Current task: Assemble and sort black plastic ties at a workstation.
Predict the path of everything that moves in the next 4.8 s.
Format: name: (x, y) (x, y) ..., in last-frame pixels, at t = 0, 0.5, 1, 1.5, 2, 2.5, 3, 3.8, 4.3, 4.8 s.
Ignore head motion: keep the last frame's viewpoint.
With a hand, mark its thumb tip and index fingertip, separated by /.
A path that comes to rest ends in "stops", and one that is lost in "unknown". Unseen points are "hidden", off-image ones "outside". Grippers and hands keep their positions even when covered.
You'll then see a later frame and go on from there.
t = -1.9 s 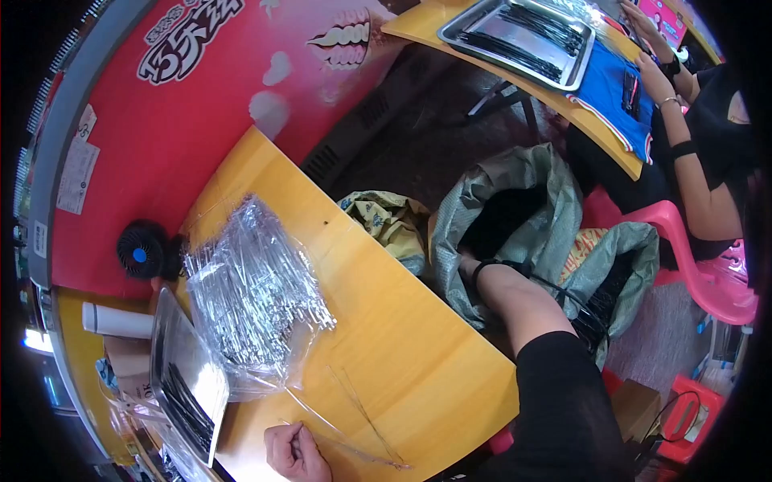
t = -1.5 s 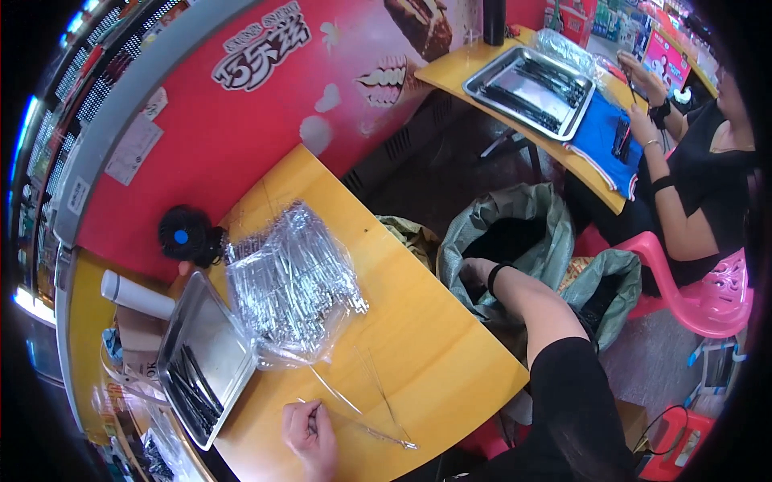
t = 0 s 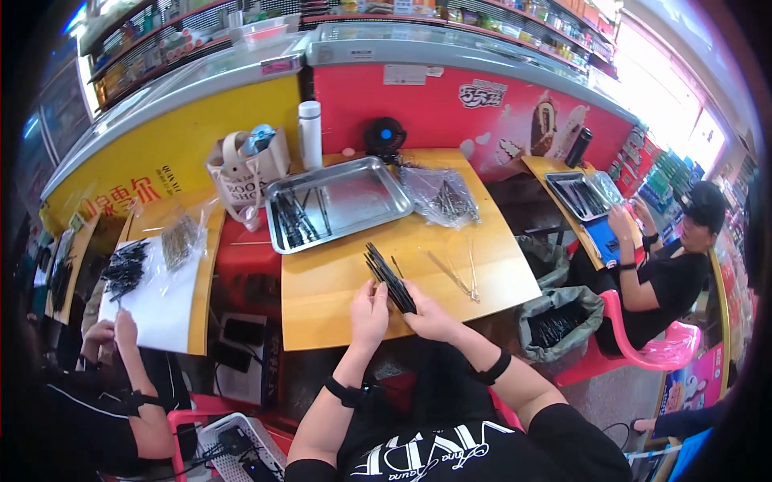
left hand: (385, 284)/(382, 280) (391, 290)/(379, 275) (372, 287)/(369, 275) (364, 284)/(360, 274) (366, 281)/(361, 274) (369, 288)/(366, 279) (367, 296)/(361, 282) (350, 301)/(329, 292) (345, 305)/(330, 291) (342, 308)/(331, 292)
right hand: (410, 314)/(401, 279) (399, 313)/(401, 288) (411, 309)/(422, 286) (469, 307)/(479, 286) (555, 280)/(557, 266) (602, 265)/(596, 254) (537, 268)/(535, 268) (540, 266)/(539, 265) (562, 248)/(562, 247) (591, 233)/(592, 234)

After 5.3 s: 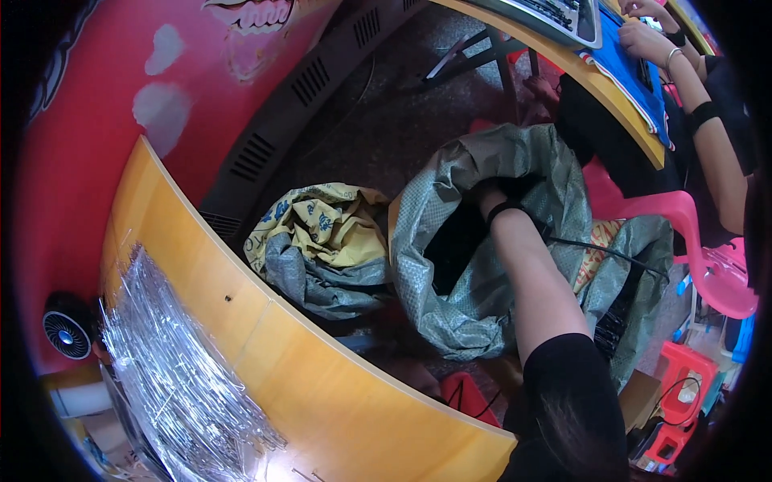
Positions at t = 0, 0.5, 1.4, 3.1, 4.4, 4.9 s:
right hand: (623, 44)/(626, 42) (660, 46)/(654, 39) (531, 139)/(529, 130) (433, 192)/(419, 177) unknown

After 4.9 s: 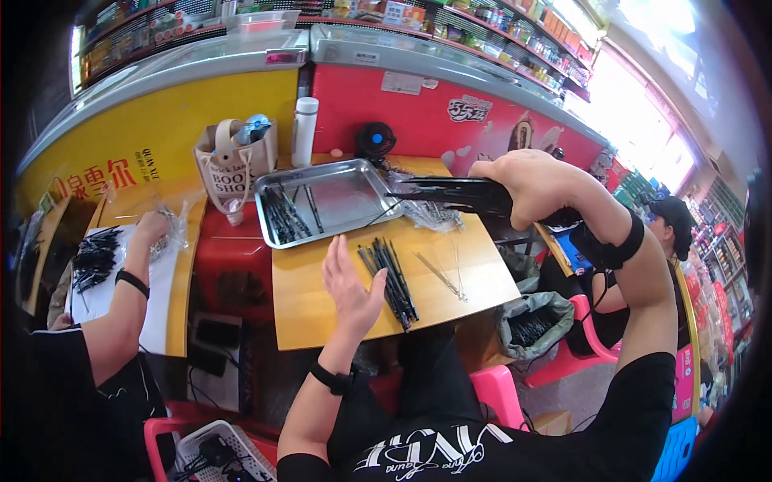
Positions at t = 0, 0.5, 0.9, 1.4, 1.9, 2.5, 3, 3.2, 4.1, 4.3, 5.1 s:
large bundle of black ties: (489, 198) (468, 226) (415, 246) (391, 291) (396, 261) (399, 264) (378, 275) (376, 276) (372, 286) (364, 284) (366, 251)
left hand: (380, 273)/(343, 240) (368, 220)/(366, 214) (336, 212)/(340, 213) (296, 225)/(302, 221) (267, 235)/(277, 221) (364, 306)/(373, 296) (356, 281)/(343, 275) (353, 279)/(347, 277) (368, 298)/(368, 295) (359, 301)/(362, 298) (366, 291)/(365, 288)
right hand: (520, 217)/(486, 181) (511, 251)/(469, 213) (442, 260)/(411, 231) (402, 300)/(363, 281) (404, 278)/(377, 245) (389, 269)/(387, 231) (374, 280)/(385, 247) (369, 287)/(383, 246) (381, 315)/(370, 266) (380, 313)/(353, 266) (402, 297)/(406, 296)

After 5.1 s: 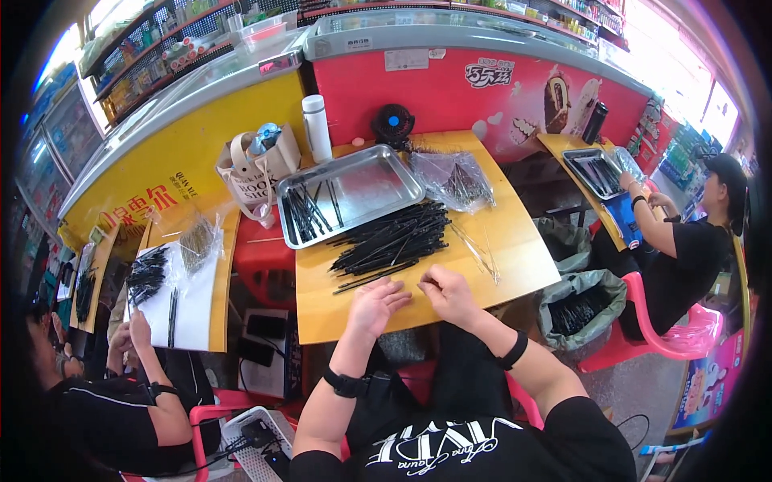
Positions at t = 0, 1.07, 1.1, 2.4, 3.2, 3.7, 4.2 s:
left hand: (388, 282)/(391, 278) (391, 297)/(393, 290) (391, 297)/(392, 290) (384, 309)/(386, 300) (392, 305)/(392, 297) (392, 273)/(386, 261) (390, 263)/(386, 265)
right hand: (423, 287)/(427, 286) (432, 348)/(449, 362) (433, 348)/(449, 362) (545, 257)/(553, 272) (550, 252)/(552, 263) (550, 256)/(551, 265) (517, 263)/(519, 261)

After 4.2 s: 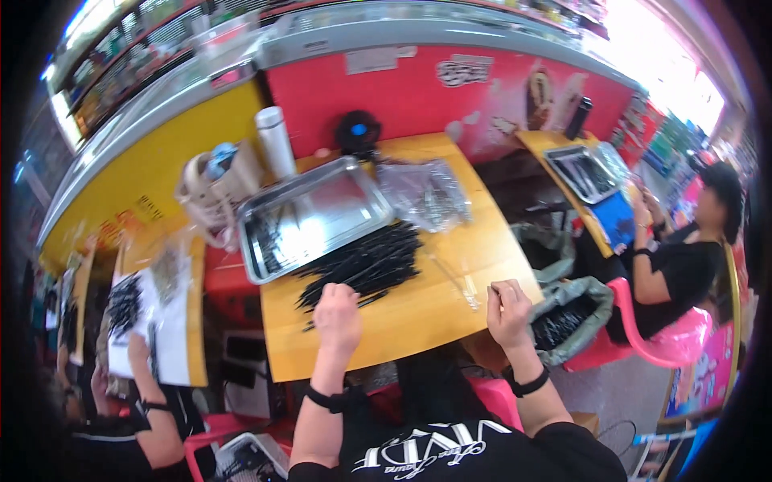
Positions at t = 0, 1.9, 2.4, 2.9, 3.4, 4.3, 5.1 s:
hinged black tie: hidden (392, 346) (369, 338) (387, 329) (372, 326) (385, 327) (381, 347)
thin metal wire: hidden hidden hidden (446, 268) (446, 285) (404, 333) (397, 307)
left hand: (355, 295)/(350, 298) (403, 382)/(411, 355) (402, 365)/(399, 362) (394, 368)/(397, 363) (392, 362)/(400, 352) (384, 363)/(386, 345) (388, 371)/(379, 339)
right hand: (492, 289)/(494, 287) (409, 365)/(399, 376) (453, 324)/(455, 322) (470, 281)/(470, 270) (445, 338)/(443, 320) (415, 358)/(408, 335) (394, 328)/(395, 320)

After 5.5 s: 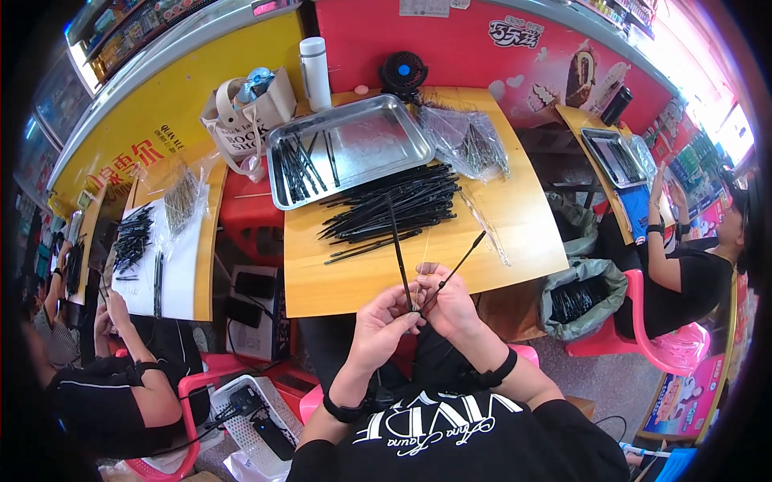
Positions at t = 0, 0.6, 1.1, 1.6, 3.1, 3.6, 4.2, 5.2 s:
hinged black tie: (411, 287) (411, 289) (411, 287) (418, 280) (424, 284) (418, 283) (298, 162) hidden
thin metal wire: (425, 255) (422, 258) (436, 246) (434, 280) (435, 286) (433, 284) (301, 165) hidden
left hand: (416, 317)/(416, 285) (416, 317)/(419, 290) (410, 312)/(416, 293) (394, 312)/(401, 295) (412, 306)/(412, 301) (409, 305)/(408, 303) (304, 188)/(298, 167) (431, 301)/(442, 303)
right hand: (423, 275)/(422, 268) (419, 277)/(421, 271) (422, 272)/(424, 264) (468, 242)/(463, 247) (458, 253)/(461, 243) (419, 294)/(421, 283) (437, 266)/(440, 253) (448, 292)/(447, 293)

